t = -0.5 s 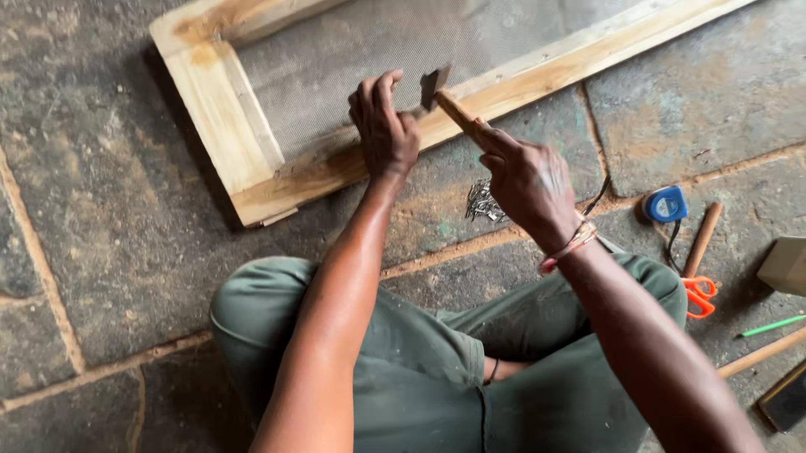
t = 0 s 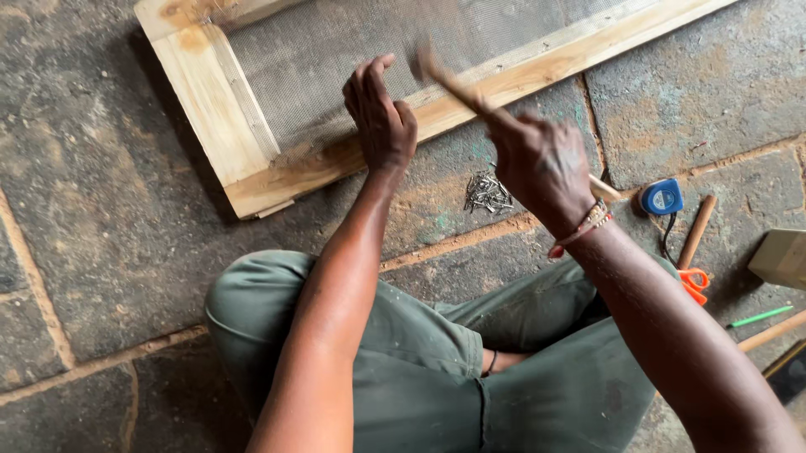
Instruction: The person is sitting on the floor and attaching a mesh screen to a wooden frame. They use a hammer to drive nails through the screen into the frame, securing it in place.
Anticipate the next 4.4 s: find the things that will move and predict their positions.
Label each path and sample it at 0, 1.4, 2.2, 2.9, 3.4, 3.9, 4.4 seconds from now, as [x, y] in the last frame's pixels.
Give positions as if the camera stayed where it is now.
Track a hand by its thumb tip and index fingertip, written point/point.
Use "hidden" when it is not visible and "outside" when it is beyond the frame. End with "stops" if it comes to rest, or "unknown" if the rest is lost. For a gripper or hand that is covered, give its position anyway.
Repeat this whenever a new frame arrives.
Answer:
wooden-handled hammer: [494, 117] [570, 167] [573, 167] [577, 171] [575, 169] [631, 109] [609, 86]
left hand: [386, 103]/[385, 63] [492, 157]/[485, 165] [497, 153]/[489, 167] [529, 47]/[524, 48] [537, 44]/[523, 49] [528, 43]/[518, 50] [527, 44]/[517, 51]
right hand: [494, 122]/[475, 83] [565, 170]/[579, 158] [560, 169]/[578, 162] [568, 168]/[582, 161] [567, 169]/[580, 160] [610, 139]/[633, 109] [595, 120]/[620, 77]

